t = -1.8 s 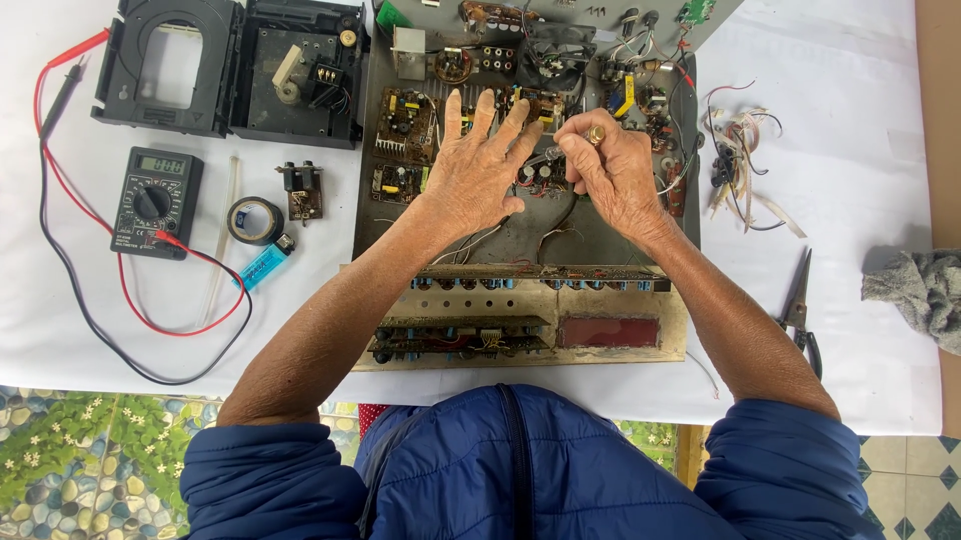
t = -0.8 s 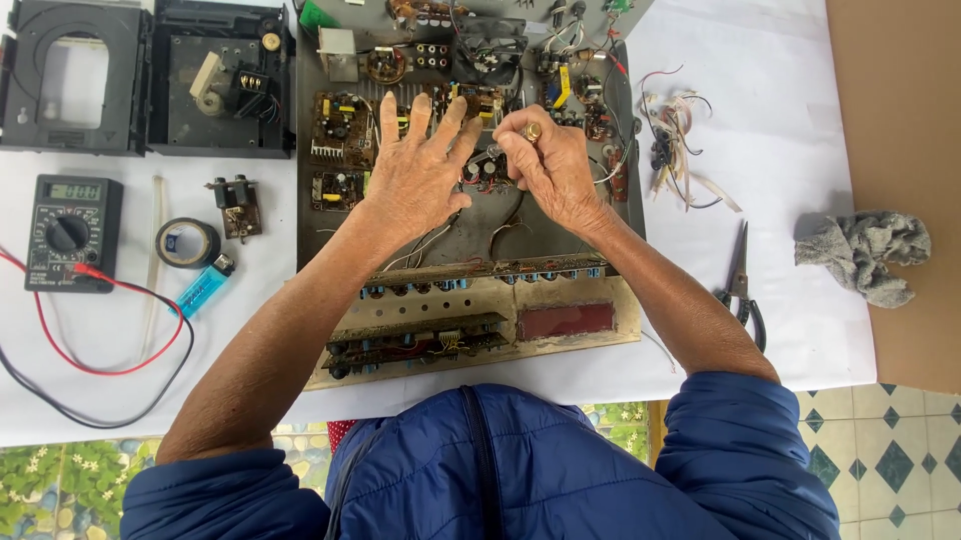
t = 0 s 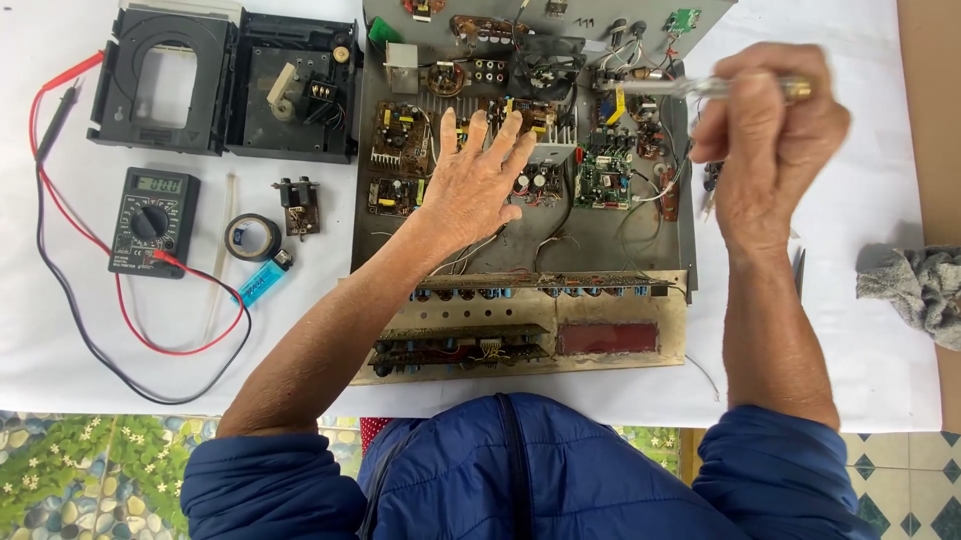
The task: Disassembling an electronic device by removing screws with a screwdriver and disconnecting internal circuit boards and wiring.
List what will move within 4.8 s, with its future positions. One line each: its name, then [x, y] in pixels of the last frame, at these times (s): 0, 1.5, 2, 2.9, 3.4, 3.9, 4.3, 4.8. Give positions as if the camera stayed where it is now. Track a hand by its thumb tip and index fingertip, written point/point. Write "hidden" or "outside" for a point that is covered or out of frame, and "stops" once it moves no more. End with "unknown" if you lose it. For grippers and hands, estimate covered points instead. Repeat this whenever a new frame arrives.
clear-handled screwdriver with brass cap: [703, 87] [577, 147] [569, 156] [569, 150] [574, 156] [571, 164] [582, 156] [593, 148]
right hand: [765, 79]/[734, 76] [557, 143]/[551, 149] [553, 148]/[549, 151] [550, 147]/[547, 147] [556, 151]/[550, 152] [556, 156]/[551, 164] [565, 145]/[563, 154] [576, 138]/[576, 148]

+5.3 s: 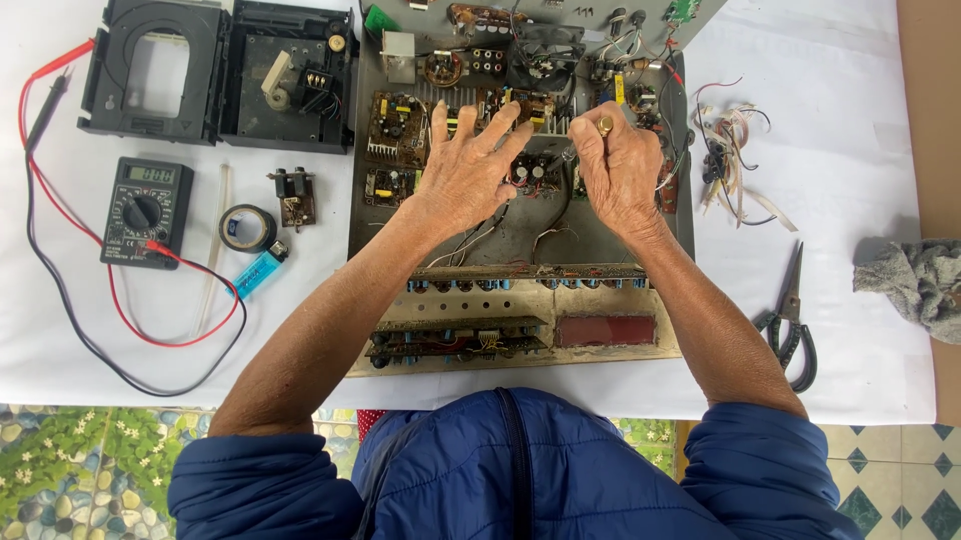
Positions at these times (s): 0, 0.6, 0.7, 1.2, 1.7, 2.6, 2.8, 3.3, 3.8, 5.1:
clear-handled screwdriver with brass cap: [595, 133] [600, 132] [596, 133] [605, 142] [595, 151] [592, 159] [587, 161] stops
left hand: [507, 191]/[526, 129] [523, 145]/[528, 134] [522, 149]/[530, 134] [520, 158]/[535, 130] [523, 157]/[534, 131] [524, 162]/[532, 134] [520, 160]/[532, 133] [525, 154]/[532, 134] [520, 159]/[532, 134] [515, 177]/[533, 127]
right hand: [583, 121]/[577, 137] [582, 131]/[580, 138] [579, 131]/[578, 139] [595, 134]/[585, 142] [581, 148]/[574, 154] [579, 154]/[574, 159] [574, 155]/[570, 162] [570, 163]/[559, 167] stops

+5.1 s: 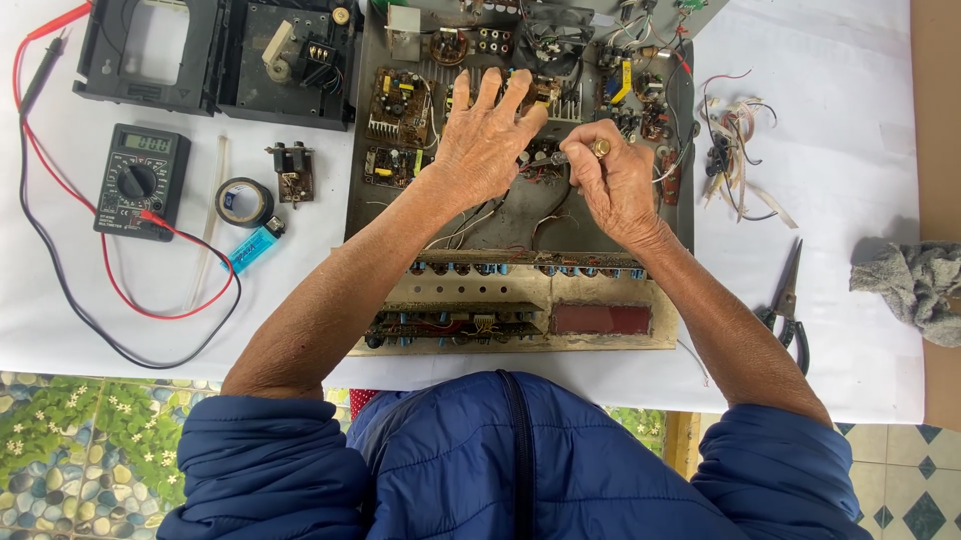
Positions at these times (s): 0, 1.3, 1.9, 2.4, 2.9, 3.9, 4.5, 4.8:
clear-handled screwdriver with brass cap: [589, 150] [593, 153] [572, 161] [563, 159] [569, 157] [537, 147] stops
left hand: [516, 161]/[535, 110] [512, 153]/[536, 116] [502, 175]/[494, 155] [484, 214]/[482, 202] [479, 227]/[498, 192] [476, 211]/[464, 204] [469, 208]/[460, 206] [462, 208]/[458, 204]
right hand: [574, 147]/[565, 148] [577, 148]/[572, 146] [587, 148]/[574, 149] [551, 156]/[548, 151] [559, 153]/[555, 148] [522, 141]/[523, 139] stops

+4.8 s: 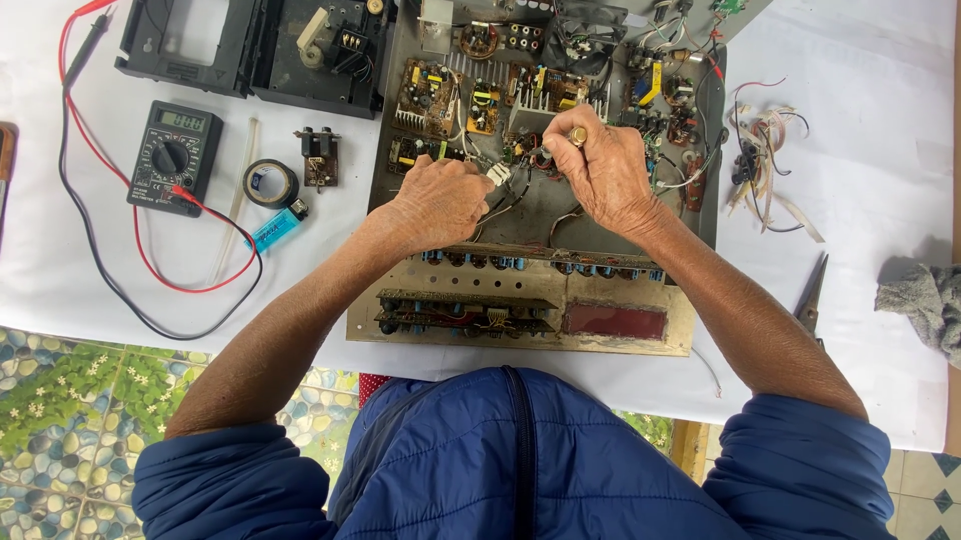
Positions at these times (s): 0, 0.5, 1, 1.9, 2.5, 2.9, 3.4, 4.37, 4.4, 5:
clear-handled screwdriver with brass cap: [566, 141] [563, 143] [567, 136] [555, 145] [528, 164] [514, 162] [548, 122] [474, 51] [494, 51] [488, 51]
left hand: [484, 203]/[480, 199] [484, 205]/[479, 199] [471, 206]/[473, 210] [468, 206]/[475, 198] [452, 188]/[459, 181] [451, 189]/[458, 184] [441, 184]/[451, 191] [484, 227]/[462, 204] [489, 230]/[465, 206] [503, 258]/[470, 221]
right hand: [550, 133]/[551, 137] [548, 135]/[549, 141] [553, 130]/[551, 134] [538, 140]/[542, 148] [513, 161]/[519, 170] [494, 161]/[502, 171] [544, 115]/[532, 116] [456, 56]/[453, 41] [452, 57]/[448, 41] [470, 54]/[470, 55]

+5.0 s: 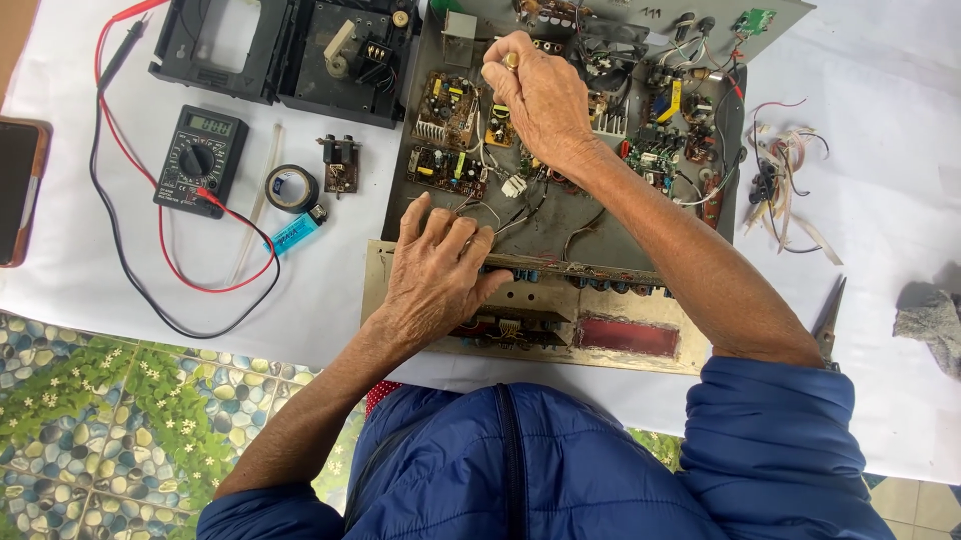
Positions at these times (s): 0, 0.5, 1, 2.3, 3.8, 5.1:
clear-handled screwdriver with brass cap: [508, 64] [518, 106] [550, 156] [589, 153] [599, 145] [611, 136]
left hand: [515, 268]/[484, 231] [504, 262]/[480, 235] [494, 264]/[473, 241] [494, 265]/[472, 239] [491, 257]/[472, 242] [499, 266]/[475, 233]
right hand: [490, 67]/[490, 68] [504, 107]/[501, 105] [539, 152]/[534, 151] [581, 148]/[572, 143] [588, 140]/[583, 137] [593, 128]/[591, 126]

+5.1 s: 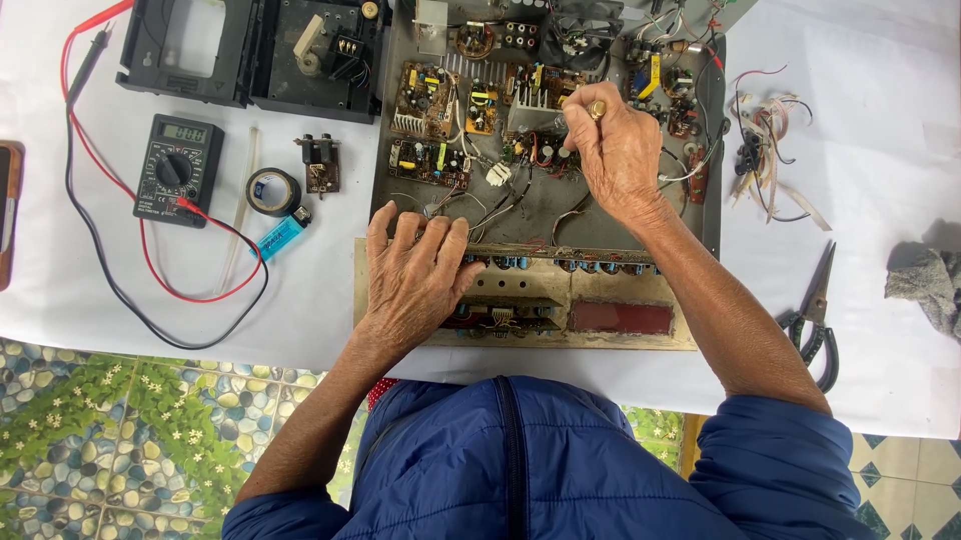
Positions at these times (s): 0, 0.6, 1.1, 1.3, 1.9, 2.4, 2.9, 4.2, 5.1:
clear-handled screwdriver with brass cap: [590, 116] [593, 119] [593, 120] [593, 123] [593, 122] [604, 117] [618, 109] [620, 123] [612, 131]
left hand: [486, 256]/[459, 224] [487, 258]/[459, 224] [487, 261]/[458, 223] [487, 260]/[458, 224] [489, 262]/[459, 224] [488, 261]/[459, 223] [493, 272]/[462, 224] [521, 205]/[530, 183] [527, 196]/[538, 180]
right hand: [571, 109]/[569, 107] [577, 111]/[574, 108] [577, 114]/[574, 112] [576, 116]/[572, 120] [575, 120]/[575, 126] [589, 109]/[593, 117] [601, 100]/[599, 108] [612, 116]/[606, 116] [598, 130]/[597, 133]

